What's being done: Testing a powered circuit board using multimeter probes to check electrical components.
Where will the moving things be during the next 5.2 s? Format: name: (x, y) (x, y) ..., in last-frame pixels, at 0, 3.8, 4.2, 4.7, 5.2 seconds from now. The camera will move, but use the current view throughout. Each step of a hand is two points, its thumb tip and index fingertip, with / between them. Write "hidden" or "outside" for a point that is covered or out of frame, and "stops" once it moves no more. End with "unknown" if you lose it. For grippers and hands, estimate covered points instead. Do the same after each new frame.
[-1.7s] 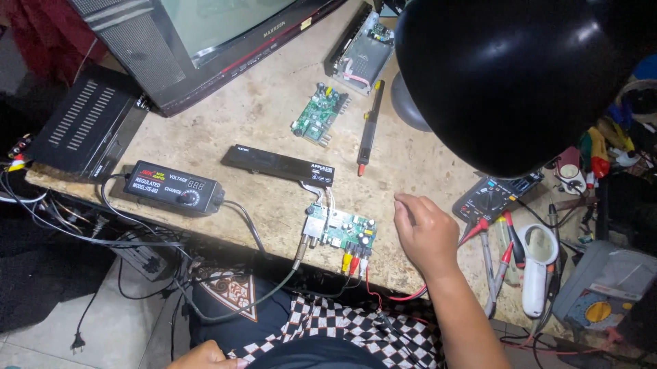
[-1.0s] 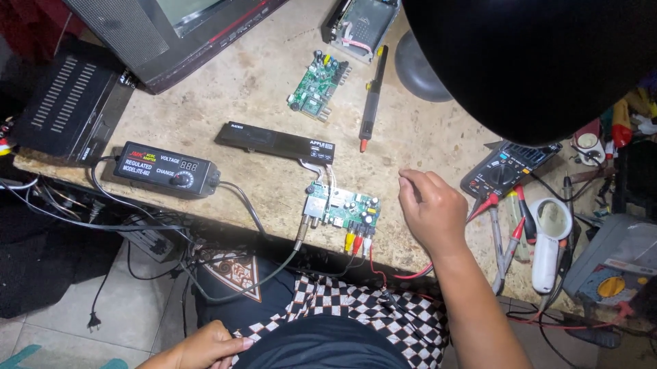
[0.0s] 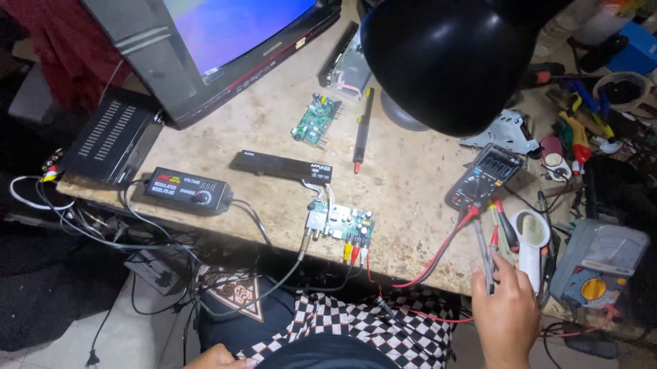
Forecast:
grey multimeter probe with red tip: (494, 254) (406, 155) (405, 153) (403, 152) (435, 198)
grey multimeter probe with black tip: (483, 252) (396, 155) (394, 153) (394, 150) (407, 184)
right hand: (477, 271)/(493, 255) (390, 155)/(384, 154) (389, 153)/(383, 150) (388, 151)/(382, 152) (412, 206)/(405, 187)

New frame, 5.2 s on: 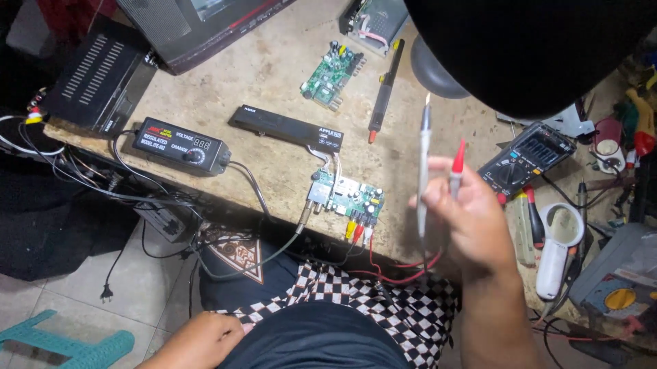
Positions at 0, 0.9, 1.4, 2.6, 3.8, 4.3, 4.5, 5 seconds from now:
grey multimeter probe with red tip: (455, 184) (534, 267) (475, 225) (404, 219) (428, 226) (451, 240) (453, 230) (441, 227)
grey multimeter probe with black tip: (424, 164) (224, 216) (260, 201) (288, 202) (282, 192) (234, 305) (215, 333) (233, 309)
left hand: (248, 328)/(226, 349) (258, 214)/(256, 203) (290, 196)/(291, 191) (311, 230)/(294, 216) (306, 204)/(283, 219) (256, 288)/(262, 269) (231, 329)/(241, 293) (242, 300)/(253, 289)
right hand: (426, 191)/(420, 167) (533, 290)/(555, 283) (442, 213)/(441, 191) (374, 238)/(388, 213) (395, 222)/(411, 216) (436, 227)/(434, 215) (438, 214)/(432, 203) (426, 211)/(422, 203)

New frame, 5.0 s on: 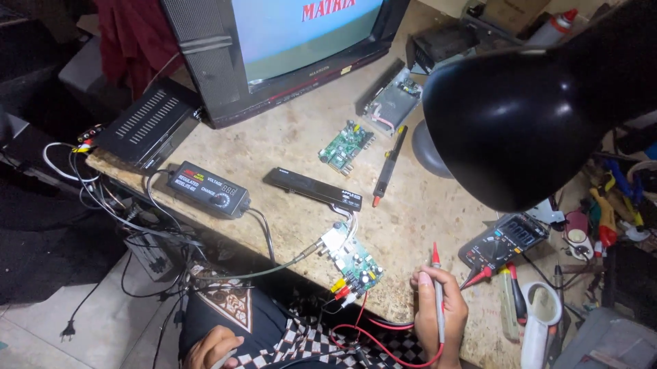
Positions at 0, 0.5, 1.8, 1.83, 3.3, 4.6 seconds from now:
grey multimeter probe with black tip: (223, 360) (212, 368) (220, 323) (220, 325) (226, 354) (227, 351)
left hand: (234, 350)/(245, 340) (227, 360)/(235, 331) (224, 323)/(230, 314) (226, 324)/(231, 313) (243, 341)/(248, 316) (245, 331)/(247, 310)
right hand: (425, 277)/(421, 269) (436, 277)/(443, 256) (417, 274)/(417, 263) stops

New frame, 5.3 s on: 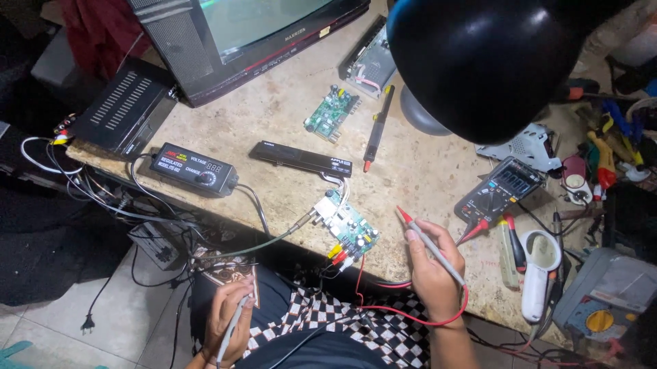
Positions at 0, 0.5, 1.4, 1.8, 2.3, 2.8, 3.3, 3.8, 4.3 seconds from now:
grey multimeter probe with red tip: (432, 247) (451, 244) (439, 244) (423, 238) (420, 236) (402, 242) (400, 237) stops
grey multimeter probe with black tip: (232, 326) (272, 294) (289, 254) stops
left hand: (250, 301)/(252, 287) (310, 280)/(306, 263) (320, 241)/(320, 233) (321, 242)/(321, 234) stops
right hand: (409, 235)/(414, 224) (427, 234)/(428, 228) (409, 231)/(409, 230) (395, 227)/(396, 226) (394, 226)/(393, 225) (371, 232)/(375, 233) stops

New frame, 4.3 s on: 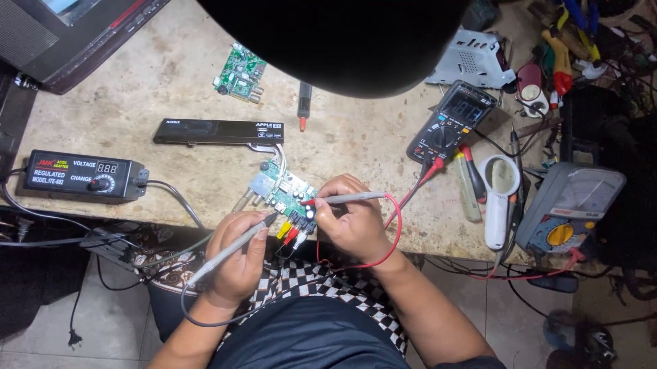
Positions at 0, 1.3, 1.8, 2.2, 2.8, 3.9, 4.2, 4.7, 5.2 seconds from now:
grey multimeter probe with red tip: (346, 198) (346, 197) (346, 197) (359, 163) (338, 162) (344, 159) stops
right hand: (316, 198)/(319, 199) (315, 199)/(316, 200) (314, 199)/(316, 198) (330, 171)/(327, 166) (323, 170)/(317, 167) (322, 175)/(317, 178) (320, 175)/(319, 178) (320, 176)/(319, 179) (322, 176)/(317, 172)

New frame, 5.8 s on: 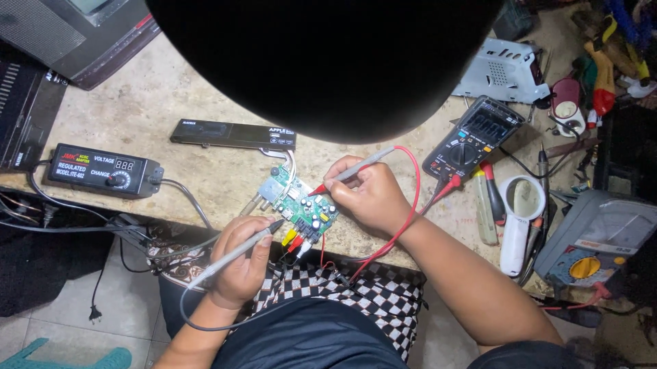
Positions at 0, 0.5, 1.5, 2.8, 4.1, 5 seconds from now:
grey multimeter probe with red tip: (352, 170) (352, 170) (339, 137) (325, 141) (320, 154) (349, 145)
left hand: (270, 232)/(269, 225) (271, 232)/(270, 224) (267, 234)/(268, 224) (252, 235)/(256, 223) (268, 238)/(268, 224) (269, 233)/(268, 225)
right hand: (330, 186)/(325, 181) (330, 187)/(326, 182) (319, 160)/(320, 162) (304, 164)/(310, 168) (303, 166)/(308, 173) (319, 157)/(318, 157)

